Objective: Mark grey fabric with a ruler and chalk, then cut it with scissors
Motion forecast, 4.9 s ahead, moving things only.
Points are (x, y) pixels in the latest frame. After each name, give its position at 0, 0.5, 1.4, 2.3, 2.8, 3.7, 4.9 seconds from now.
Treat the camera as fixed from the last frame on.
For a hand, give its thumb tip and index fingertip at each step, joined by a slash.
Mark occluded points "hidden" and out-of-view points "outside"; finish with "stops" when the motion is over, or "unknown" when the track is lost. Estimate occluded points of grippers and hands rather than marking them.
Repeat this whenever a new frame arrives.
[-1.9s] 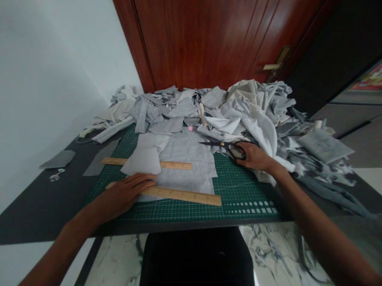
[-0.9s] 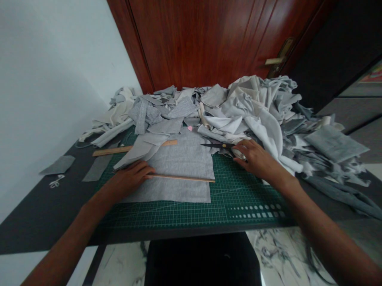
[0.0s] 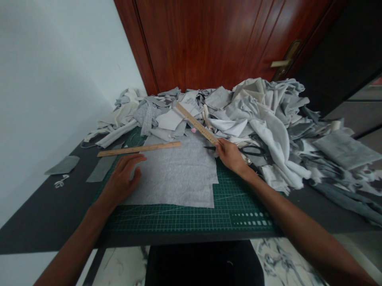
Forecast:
wooden ruler: (199, 126) (176, 155) (170, 174) (170, 178) stops
pink tailor's chalk: (193, 130) (193, 130) (193, 130) (193, 130) (193, 130) (192, 131) (194, 143)
left hand: (138, 168)/(145, 160) (149, 169)/(156, 161) (161, 176)/(172, 172) (163, 180)/(173, 176) (164, 181)/(173, 175) (165, 180)/(175, 175) (170, 179)/(173, 177)
right hand: (215, 144)/(213, 147) (213, 159)/(212, 163) (208, 183)/(203, 176) (213, 182)/(208, 178) (213, 182)/(208, 178) (193, 132)/(193, 133) (193, 144)/(191, 143)

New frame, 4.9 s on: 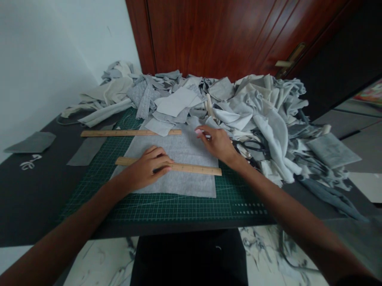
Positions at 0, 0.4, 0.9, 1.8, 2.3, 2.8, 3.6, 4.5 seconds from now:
pink tailor's chalk: (199, 131) (180, 166) (181, 170) (183, 170) (184, 171) (212, 174) (197, 169) (160, 169)
left hand: (170, 168)/(173, 165) (172, 168)/(171, 167) (172, 168)/(169, 169) (170, 167)/(175, 167) (170, 167)/(176, 167) (170, 167)/(178, 164) (157, 160)/(167, 155) (155, 161)/(152, 166)
right hand: (198, 132)/(194, 132) (180, 169)/(174, 167) (176, 173)/(174, 171) (175, 173)/(177, 172) (179, 173)/(179, 174) (208, 176)/(209, 179) (190, 172)/(191, 173) (160, 170)/(158, 173)

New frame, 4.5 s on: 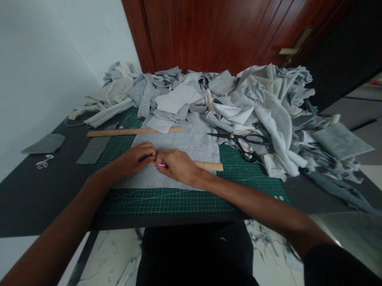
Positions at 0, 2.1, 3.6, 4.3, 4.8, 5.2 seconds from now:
wooden ruler: (169, 163) (170, 163) (167, 162) (165, 162) (162, 158) (159, 142)
pink tailor's chalk: (162, 165) (129, 164) (122, 161) (212, 165) (251, 160) (251, 160)
left hand: (157, 157)/(154, 162) (130, 155)/(132, 153) (123, 155)/(127, 151) (125, 154)/(131, 156) (128, 157)/(127, 152) (128, 149)/(128, 142)
right hand: (162, 166)/(160, 169) (127, 163)/(127, 166) (116, 164)/(120, 165) (208, 167)/(208, 169) (251, 147)/(249, 144) (244, 154)/(244, 141)

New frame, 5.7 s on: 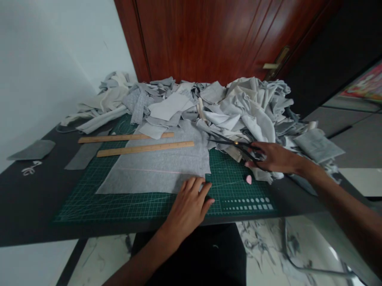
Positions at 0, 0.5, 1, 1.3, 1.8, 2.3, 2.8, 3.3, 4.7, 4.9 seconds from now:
black tailor scissors: (239, 145) (254, 175) (242, 182) (244, 195) (229, 182) (224, 180) (223, 180) (223, 181) (210, 180) (209, 179)
left hand: (213, 199)/(213, 186) (205, 193)/(212, 191) (196, 197)/(206, 199) (198, 196)/(207, 197) (200, 196)/(208, 198) (199, 197)/(208, 200) stops
right hand: (246, 163)/(247, 152) (266, 190)/(258, 192) (264, 202)/(261, 197) (269, 211)/(270, 206) (251, 193)/(249, 193) (241, 190)/(246, 187) (242, 193)/(246, 190) (240, 195)/(244, 192) (227, 194)/(232, 190) (226, 195)/(230, 190)

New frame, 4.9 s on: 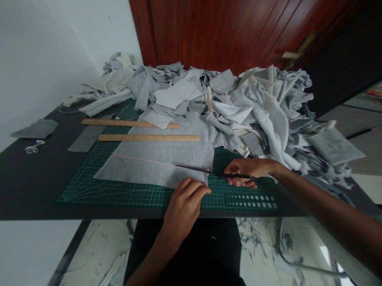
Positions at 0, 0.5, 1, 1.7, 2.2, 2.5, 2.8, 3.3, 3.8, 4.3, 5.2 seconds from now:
black tailor scissors: (213, 172) (212, 172) (211, 171) (199, 170) (198, 170) (197, 170) (188, 170) (187, 169) (185, 168) (186, 168) (181, 166)
left hand: (201, 191)/(212, 194) (201, 191)/(212, 194) (201, 192)/(213, 195) (201, 191)/(211, 196) (202, 192)/(212, 197) (204, 193)/(212, 197) (204, 194)/(212, 198) (203, 195)/(213, 200) (205, 196)/(213, 201) stops
right hand: (230, 190)/(234, 185) (228, 190)/(236, 185) (229, 184)/(233, 183) (211, 185)/(224, 182) (211, 183)/(225, 181) (209, 181)/(218, 184) (200, 183)/(216, 180) (198, 182)/(215, 179) (196, 183)/(214, 178) (196, 183)/(211, 181) (192, 177)/(209, 175)

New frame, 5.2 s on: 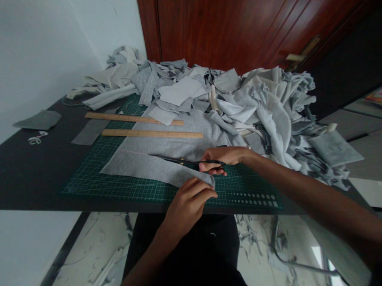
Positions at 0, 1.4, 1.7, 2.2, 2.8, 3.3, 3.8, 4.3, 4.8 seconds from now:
black tailor scissors: (186, 162) (176, 157) (178, 158) (172, 157) (172, 156) (172, 156) (173, 154) (170, 156) (166, 155)
left hand: (209, 192)/(217, 199) (211, 201)/(219, 208) (209, 204)/(219, 213) stops
right hand: (197, 172)/(212, 172) (187, 158)/(195, 174) (188, 159)/(198, 175) (180, 160)/(193, 173) (180, 163)/(191, 169) (180, 167)/(193, 169) (182, 165)/(193, 166) (177, 167)/(187, 170) (173, 164)/(183, 172)

